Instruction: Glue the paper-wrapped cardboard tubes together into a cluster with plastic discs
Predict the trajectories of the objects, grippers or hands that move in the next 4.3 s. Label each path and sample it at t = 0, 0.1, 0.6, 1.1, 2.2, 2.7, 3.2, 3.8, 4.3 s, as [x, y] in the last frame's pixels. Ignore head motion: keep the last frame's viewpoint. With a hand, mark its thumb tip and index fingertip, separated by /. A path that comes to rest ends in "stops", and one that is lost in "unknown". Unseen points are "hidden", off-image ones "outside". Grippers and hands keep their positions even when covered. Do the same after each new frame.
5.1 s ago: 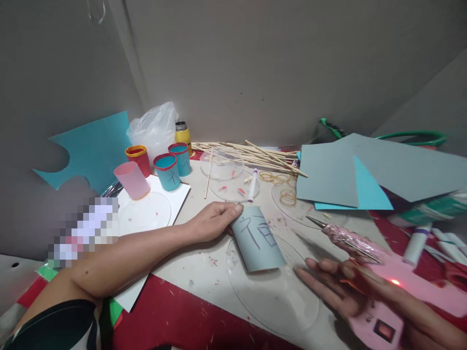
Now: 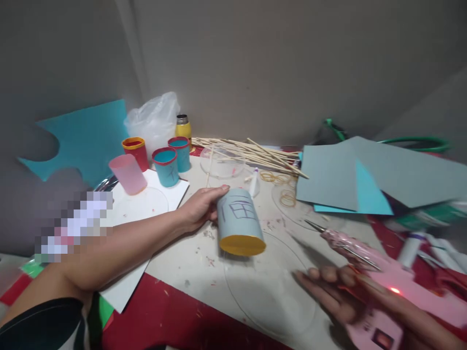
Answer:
grey paper-wrapped cardboard tube: [240, 223] [242, 223] [261, 227] [261, 232] [259, 229] [257, 230] [233, 200] [223, 165] [266, 227]
pink hot glue gun: [385, 278] [389, 280] [403, 279] [393, 279] [366, 273] [365, 269] [363, 268] [379, 269] [398, 269]
left hand: [234, 186]/[229, 199] [233, 184]/[228, 199] [246, 200]/[234, 211] [253, 208]/[240, 221] [252, 208]/[247, 214] [249, 199]/[238, 218] [206, 163]/[210, 191] [208, 169]/[207, 180] [253, 201]/[236, 208]
right hand: [350, 283]/[338, 264] [356, 278]/[342, 269] [369, 274]/[343, 276] [363, 274]/[344, 277] [339, 264]/[314, 258] [337, 260]/[309, 253] [331, 262]/[310, 248] [347, 266]/[327, 261] [366, 265]/[333, 263]

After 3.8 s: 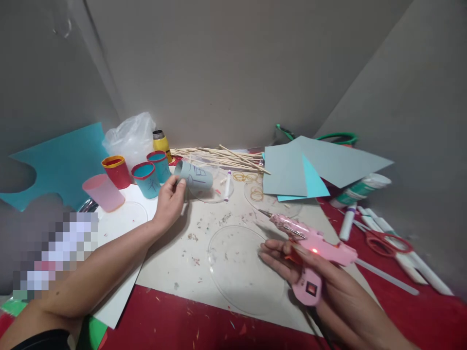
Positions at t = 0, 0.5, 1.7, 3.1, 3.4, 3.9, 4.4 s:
grey paper-wrapped cardboard tube: [195, 176] [235, 224] [235, 228] [230, 230] [227, 231] [227, 231] [232, 227]
pink hot glue gun: [310, 241] [328, 237] [349, 239] [331, 244] [306, 264] [295, 240] [295, 240]
left hand: [185, 180]/[184, 190] [221, 204]/[211, 212] [223, 208]/[213, 216] [217, 201]/[213, 202] [209, 202]/[204, 206] [229, 271]/[212, 274] [232, 266]/[220, 254]
right hand: [292, 243]/[283, 243] [302, 240]/[285, 244] [306, 239]/[291, 245] [292, 247]/[284, 241] [299, 271]/[305, 269] [295, 264]/[282, 232] [244, 244]/[235, 212]

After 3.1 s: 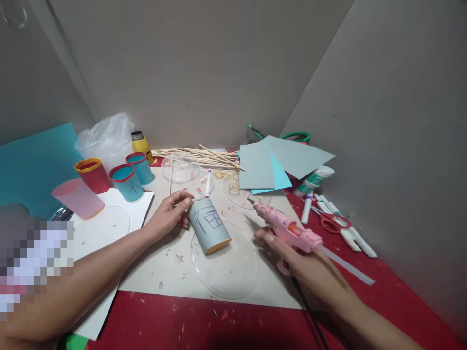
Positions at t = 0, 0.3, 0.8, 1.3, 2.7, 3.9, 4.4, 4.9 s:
grey paper-wrapped cardboard tube: [209, 226] [206, 227] [206, 227] [211, 222] [206, 222] [176, 192] [172, 199] [172, 199]
pink hot glue gun: [286, 227] [272, 248] [258, 227] [258, 227] [258, 227] [248, 230] [237, 229] [228, 228]
left hand: [196, 199]/[194, 201] [188, 200]/[184, 205] [210, 264]/[194, 269] [213, 259]/[203, 250] [193, 208]/[187, 203] [174, 194]/[171, 182] [196, 235]/[192, 242] [198, 234]/[196, 240]
right hand: [262, 234]/[256, 230] [269, 255]/[274, 253] [262, 249]/[253, 222] [221, 237]/[214, 208] [277, 243]/[277, 217] [244, 238]/[231, 238] [234, 240]/[222, 229] [228, 240]/[219, 227]

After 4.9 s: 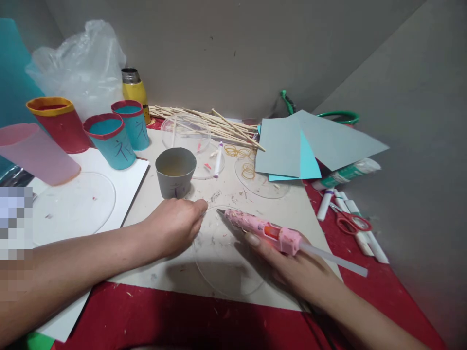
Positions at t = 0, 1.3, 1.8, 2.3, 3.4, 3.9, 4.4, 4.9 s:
pink hot glue gun: [263, 229] hidden [269, 249] [276, 242] [361, 285] [343, 254] [330, 231] [349, 248]
clear plastic disc: [230, 252] [230, 252] [230, 252] [230, 252] [230, 252] [230, 252] [230, 252] [246, 265]
left hand: [200, 219]/[196, 225] [200, 217]/[198, 222] [200, 216]/[198, 222] [200, 218]/[198, 222] outside unknown

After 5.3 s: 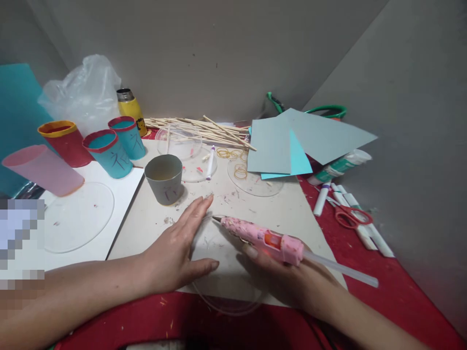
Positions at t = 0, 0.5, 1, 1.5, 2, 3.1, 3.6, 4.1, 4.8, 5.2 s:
pink hot glue gun: [263, 239] [252, 239] [255, 244] [259, 249] [277, 225] [336, 205] [349, 212] [334, 211] [330, 213] [318, 216]
clear plastic disc: [228, 266] [225, 266] [224, 267] [226, 267] [225, 266] [244, 249] [242, 230] [238, 235] [235, 239] [228, 246]
left hand: [213, 264]/[210, 197] [192, 237]/[213, 200] [190, 236]/[212, 200] [191, 237]/[213, 201] [191, 232]/[205, 216] [196, 269]/[229, 254] [186, 230]/[211, 208] [209, 224]/[212, 220] [210, 238]/[213, 226] [215, 246]/[226, 228]
right hand: [239, 245]/[221, 225] [233, 249]/[221, 229] [234, 253]/[221, 229] [238, 255]/[222, 238] [250, 229]/[245, 212] [300, 204]/[291, 212] [291, 214]/[294, 219] [283, 219]/[288, 224] [283, 218]/[285, 221] [271, 221]/[275, 226]

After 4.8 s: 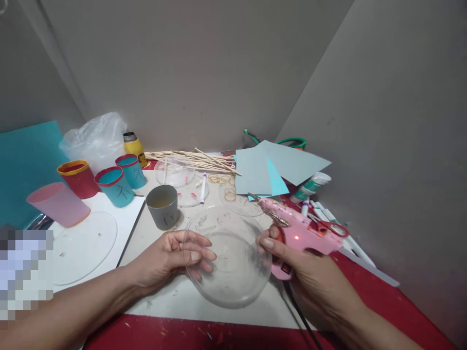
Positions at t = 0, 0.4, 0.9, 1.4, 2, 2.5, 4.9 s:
pink hot glue gun: [298, 229] [290, 233] [286, 235] [283, 230] [289, 239] [279, 244] [255, 251]
clear plastic disc: [228, 259] [225, 267] [222, 266] [222, 265] [217, 271] stops
left hand: [205, 257]/[208, 247] [210, 265]/[220, 249] [211, 262]/[216, 251] [205, 246]/[204, 231] [194, 253]/[194, 226] [214, 325]/[210, 240] [217, 323]/[205, 248]
right hand: [262, 236]/[269, 240] [254, 239]/[261, 244] [250, 241]/[256, 248] [251, 237]/[256, 244] [262, 239]/[266, 265] [255, 243]/[261, 275] [235, 253]/[225, 247]

